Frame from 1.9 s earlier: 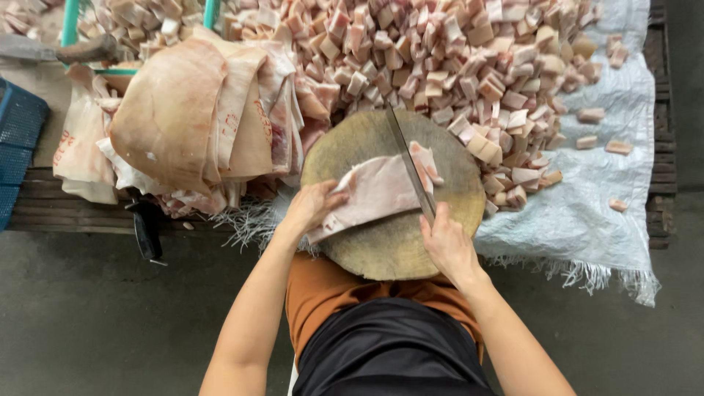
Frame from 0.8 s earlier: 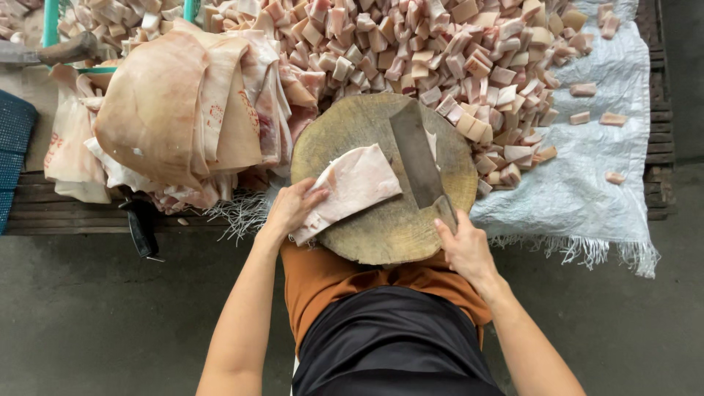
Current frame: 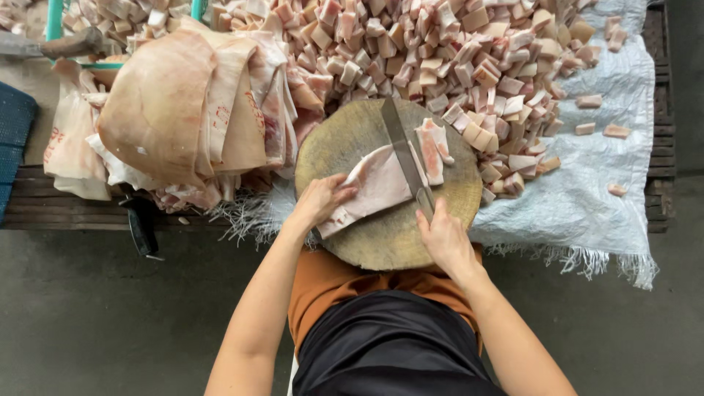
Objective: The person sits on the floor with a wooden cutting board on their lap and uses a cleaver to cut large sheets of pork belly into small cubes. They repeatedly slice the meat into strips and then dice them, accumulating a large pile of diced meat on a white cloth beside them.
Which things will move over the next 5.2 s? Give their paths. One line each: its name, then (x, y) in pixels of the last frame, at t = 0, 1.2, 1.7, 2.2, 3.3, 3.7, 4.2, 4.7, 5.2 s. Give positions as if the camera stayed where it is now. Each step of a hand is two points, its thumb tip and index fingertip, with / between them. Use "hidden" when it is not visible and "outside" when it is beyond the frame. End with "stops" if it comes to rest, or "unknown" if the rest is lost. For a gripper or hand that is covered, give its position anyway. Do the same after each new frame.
steel cleaver: (405, 157) (540, 100) (388, 147) (405, 191) (397, 175) (387, 145) (404, 190) (366, 134) (409, 169)
left hand: (353, 188)/(350, 185) (363, 176)/(351, 173) (366, 188)/(357, 183) (353, 187)/(348, 185) (369, 174)/(360, 169) (371, 181)/(366, 171) (352, 183)/(347, 176) (350, 194)/(343, 186) (351, 192)/(342, 174)
right hand: (419, 207)/(436, 201) (474, 214)/(481, 203) (405, 200)/(422, 194) (430, 247)/(446, 240) (419, 236)/(434, 223) (406, 198)/(421, 191) (429, 251)/(445, 244) (384, 177)/(401, 170) (432, 229)/(442, 227)

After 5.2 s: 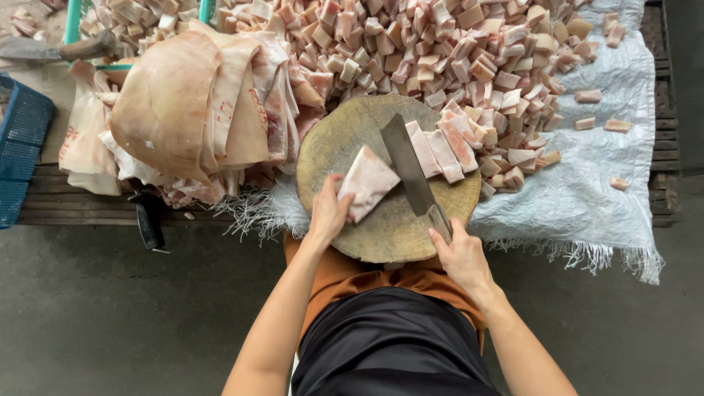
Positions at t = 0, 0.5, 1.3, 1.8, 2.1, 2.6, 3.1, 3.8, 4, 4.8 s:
steel cleaver: (410, 171) (476, 97) (383, 144) (382, 110) (373, 174) (363, 160) (474, 162) (436, 171) (399, 183) (451, 114)
pale pink pork belly slab: (366, 183) (373, 168) (370, 178) (370, 175) (372, 180) (359, 196) (388, 170) (327, 168) (332, 161) (405, 163)
long pink pork belly strip: (424, 150) (424, 150) (424, 150) (424, 150) (424, 150) (424, 150) (424, 150) (424, 150) (358, 152) (353, 171)
tan-skinned pork end strip: (459, 145) (459, 145) (459, 145) (459, 145) (459, 145) (459, 145) (470, 145) (397, 151) (379, 157) (357, 147)
left hand: (352, 192)/(344, 175) (353, 170)/(349, 160) (354, 180)/(352, 166) (351, 175)/(348, 166) (350, 178)/(345, 169) (355, 185)/(349, 180) (387, 155)/(386, 156) (322, 162)/(324, 165) (324, 151)/(325, 152) (394, 158)/(391, 154)
right hand: (432, 229)/(442, 229) (433, 207)/(443, 196) (406, 199)/(423, 194) (417, 213)/(426, 197) (398, 228)/(414, 219) (392, 216)/(403, 207) (483, 242)/(499, 233) (443, 239)/(454, 230) (414, 250)/(427, 237) (460, 207)/(470, 195)

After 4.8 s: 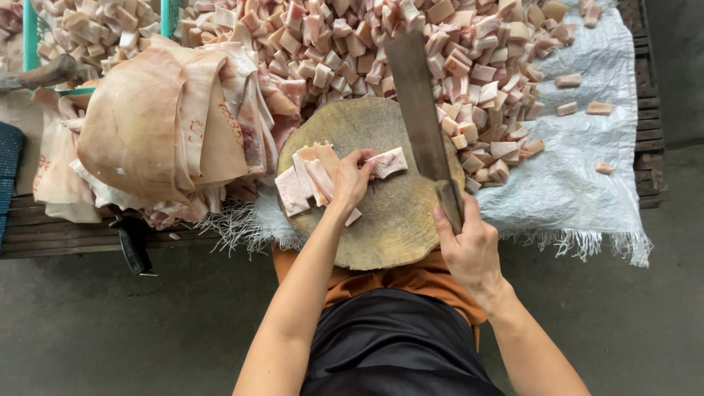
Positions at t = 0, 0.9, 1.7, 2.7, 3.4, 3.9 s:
steel cleaver: (421, 116) (385, 164) (409, 162) (401, 158) (413, 143) (403, 150)
pale pork belly strip: hidden hidden (303, 179) (378, 162) (380, 163) (374, 164)
left hand: (374, 160)/(371, 156) (374, 166)/(371, 159) (329, 176)/(320, 169) (367, 164)/(363, 159) (374, 162)/(373, 157) (365, 158)/(361, 149)
right hand: (438, 211)/(449, 196) (403, 222)/(420, 219) (433, 226)/(443, 224) (421, 213)/(433, 211) (433, 215)/(444, 212) (425, 212)/(430, 213)

